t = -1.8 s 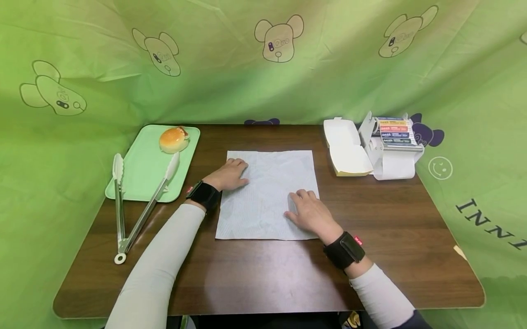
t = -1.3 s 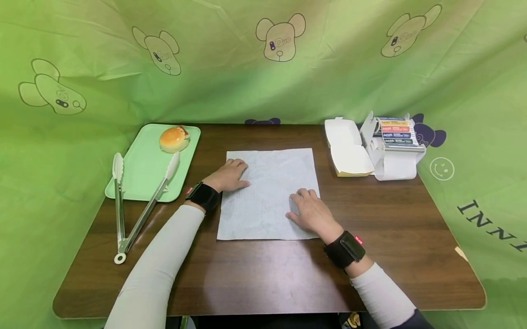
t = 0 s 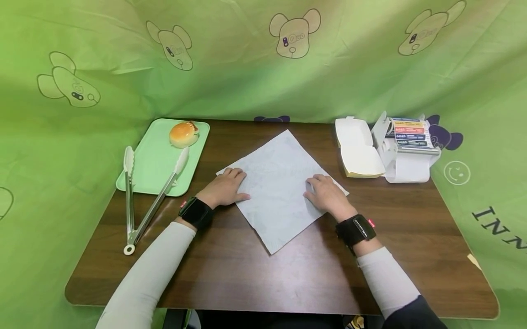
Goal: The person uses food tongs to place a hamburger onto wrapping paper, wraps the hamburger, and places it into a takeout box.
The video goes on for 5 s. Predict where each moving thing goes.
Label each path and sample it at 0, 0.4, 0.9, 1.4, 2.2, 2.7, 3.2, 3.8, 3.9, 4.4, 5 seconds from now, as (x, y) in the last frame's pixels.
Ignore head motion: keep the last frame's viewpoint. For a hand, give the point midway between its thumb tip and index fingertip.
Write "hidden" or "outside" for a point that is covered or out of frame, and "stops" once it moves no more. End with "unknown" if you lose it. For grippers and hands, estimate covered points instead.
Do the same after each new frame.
metal tongs with white tips: (144, 204) (144, 204) (144, 204) (144, 204) (144, 204) (144, 204) (144, 204) (144, 201) (144, 201) (144, 197) (174, 176)
left hand: (247, 185) (245, 189) (245, 188) (242, 187) (190, 180) (156, 184) (137, 190) (136, 196) (136, 196) (137, 195) (169, 178)

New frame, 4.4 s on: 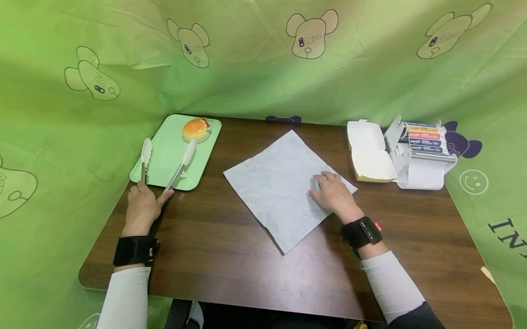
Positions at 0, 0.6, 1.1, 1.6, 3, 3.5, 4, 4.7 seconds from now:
metal tongs with white tips: (156, 190) (187, 171) (235, 162) (272, 152) (292, 151) (295, 156) (288, 160) (252, 149)
left hand: (150, 187) (182, 172) (236, 165) (273, 158) (273, 164) (214, 176) (190, 189) (189, 191)
right hand: (315, 184) (314, 183) (307, 181) (293, 179) (307, 177) (314, 175) (306, 171) (264, 154)

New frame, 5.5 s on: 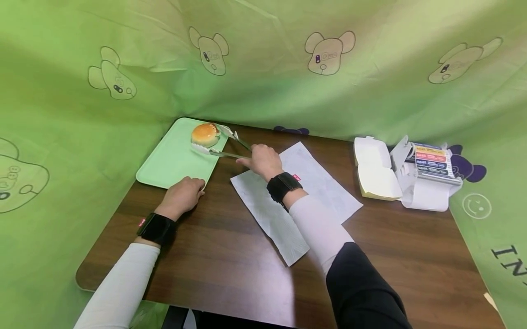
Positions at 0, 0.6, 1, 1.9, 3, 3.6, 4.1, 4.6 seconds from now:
metal tongs with white tips: (236, 152) (233, 150) (234, 150) (270, 163) (333, 205) (335, 210) (336, 212) (327, 206)
hamburger: (206, 135) (205, 136) (205, 136) (234, 142) (298, 178) (300, 184) stops
right hand: (244, 159) (238, 159) (240, 160) (279, 174) (355, 225) (356, 230) (359, 230) (349, 224)

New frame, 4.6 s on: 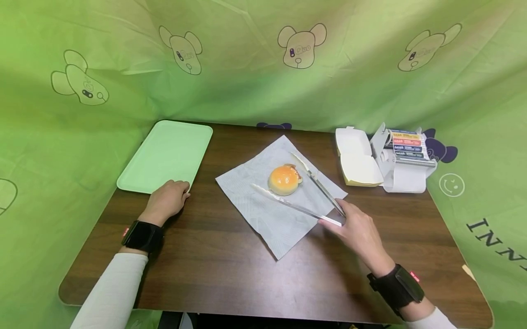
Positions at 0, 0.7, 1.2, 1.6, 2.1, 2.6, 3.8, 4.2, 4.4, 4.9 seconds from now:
metal tongs with white tips: (310, 197) (241, 177) (205, 162) (197, 162) (185, 169) stops
left hand: (182, 198) (182, 199) (182, 198) (182, 198) (177, 196) (173, 197) (240, 185) (243, 187) stops
right hand: (332, 213) (260, 191) (216, 168) (200, 168) (196, 173) (194, 179) (313, 184) (319, 191) stops

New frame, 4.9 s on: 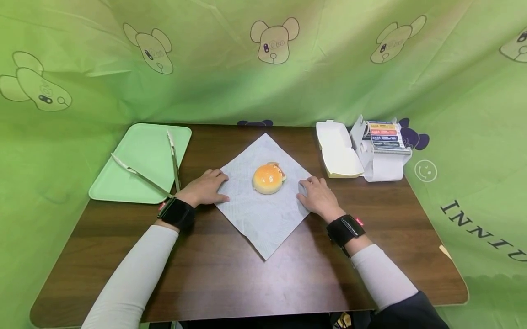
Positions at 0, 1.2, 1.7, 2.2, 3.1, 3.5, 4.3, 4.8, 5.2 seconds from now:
left hand: (226, 190) (256, 143) (261, 144) (262, 162) (264, 155) (266, 175) (272, 189) (268, 189) (267, 192)

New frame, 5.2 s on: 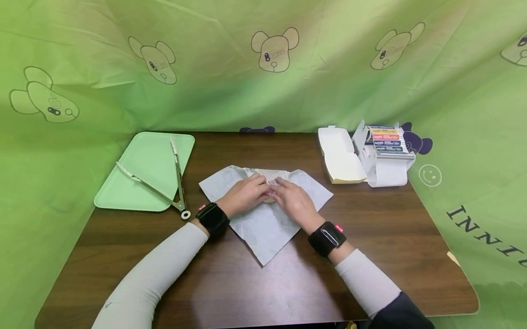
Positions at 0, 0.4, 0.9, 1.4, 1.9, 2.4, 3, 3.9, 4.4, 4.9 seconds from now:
left hand: (269, 198) (265, 196) (242, 171) (237, 166) (237, 167) (269, 189) (269, 192) (271, 190) stops
right hand: (270, 192) (269, 189) (268, 190) (268, 190) (268, 190) (275, 189) (296, 175) (299, 171) (287, 225) (287, 249)

